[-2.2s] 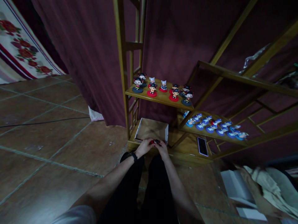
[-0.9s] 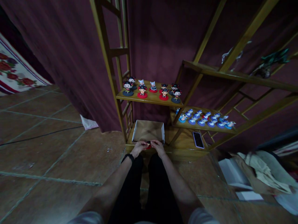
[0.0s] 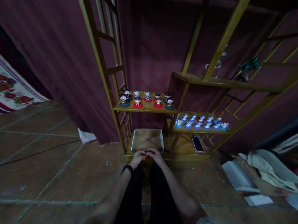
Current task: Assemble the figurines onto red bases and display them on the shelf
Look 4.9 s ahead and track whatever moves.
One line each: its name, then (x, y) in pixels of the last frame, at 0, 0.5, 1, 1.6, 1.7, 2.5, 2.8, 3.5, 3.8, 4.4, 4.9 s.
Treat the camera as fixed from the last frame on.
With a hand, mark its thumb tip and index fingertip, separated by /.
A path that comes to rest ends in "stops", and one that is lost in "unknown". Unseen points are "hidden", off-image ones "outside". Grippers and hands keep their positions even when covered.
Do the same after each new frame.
black-haired figurine on red base: (147, 155) (147, 155) (147, 155) (148, 153) (149, 150) (149, 104) (146, 102) (146, 103) stops
left hand: (149, 155)/(147, 155) (148, 156)/(147, 155) (148, 156)/(145, 154) (144, 150)/(144, 151) (144, 150)/(144, 151) (144, 151)/(143, 151) (142, 151)/(142, 151) stops
right hand: (147, 153)/(147, 151) (147, 153)/(147, 151) (147, 154)/(148, 151) (150, 152)/(150, 149) (149, 149)/(150, 146) (149, 104)/(148, 98) (147, 101)/(145, 95) (146, 102)/(145, 97) (147, 102)/(146, 96) (140, 98)/(138, 91) (132, 101)/(131, 99)

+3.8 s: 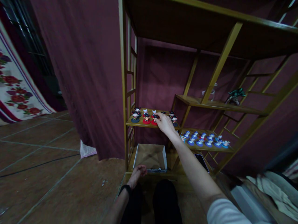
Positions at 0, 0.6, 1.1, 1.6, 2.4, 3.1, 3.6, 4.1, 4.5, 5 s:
right hand: (156, 119)/(155, 114) (151, 116)/(149, 110) (143, 118)/(142, 116) (143, 118)/(141, 116) (147, 110)/(145, 107) (146, 114)/(145, 112) (148, 112)/(147, 109) (154, 116)/(153, 113) (157, 112)/(154, 109) (163, 117)/(160, 115)

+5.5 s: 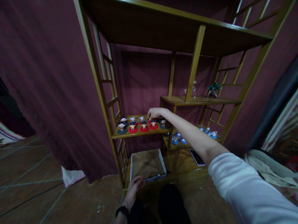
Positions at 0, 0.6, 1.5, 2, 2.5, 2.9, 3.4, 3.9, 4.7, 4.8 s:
right hand: (151, 121)/(149, 119) (161, 120)/(159, 119) (160, 121)/(159, 120) (149, 119)/(146, 117) (144, 128)/(140, 125) (139, 125)/(136, 121) (132, 128)/(130, 126) (148, 119)/(146, 117) (154, 126)/(152, 124) (154, 126)/(151, 124)

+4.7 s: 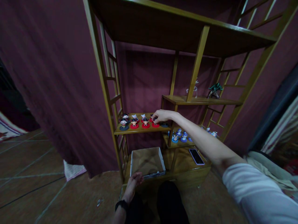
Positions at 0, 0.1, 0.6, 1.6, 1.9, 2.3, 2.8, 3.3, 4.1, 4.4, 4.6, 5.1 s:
left hand: (141, 175)/(141, 174) (141, 175)/(141, 174) (141, 174)/(141, 174) (154, 174)/(153, 173) (179, 158)/(182, 150) (183, 141)/(183, 132) (181, 140)/(181, 133) (181, 139)/(182, 133) (189, 139)/(187, 131) (190, 139)/(189, 131) (191, 149)/(192, 139) (193, 188)/(202, 180)
right hand: (155, 124)/(153, 122) (155, 124)/(152, 122) (153, 123)/(151, 121) (194, 141)/(192, 138) (190, 141)/(189, 135) (188, 140)/(188, 134) (187, 139)/(186, 134) (188, 139)/(187, 135) (196, 138)/(195, 135) (200, 138)/(198, 134) (214, 130)/(211, 127) (209, 129)/(208, 128)

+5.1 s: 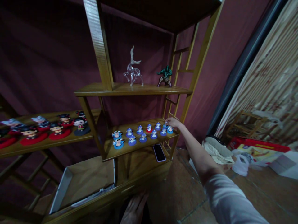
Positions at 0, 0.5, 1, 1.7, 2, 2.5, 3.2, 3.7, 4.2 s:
left hand: (137, 208)/(148, 194) (136, 212)/(144, 196) (134, 223)/(142, 205) outside/(139, 209) outside/(139, 209) outside/(140, 209) outside/(140, 215) stops
right hand: (166, 125)/(165, 124) (166, 124)/(163, 122) (164, 133)/(165, 125) (164, 133)/(164, 128) (164, 134)/(165, 130) (173, 130)/(172, 125) (171, 132)/(170, 125) (171, 133)/(172, 131) (171, 131)/(170, 129)

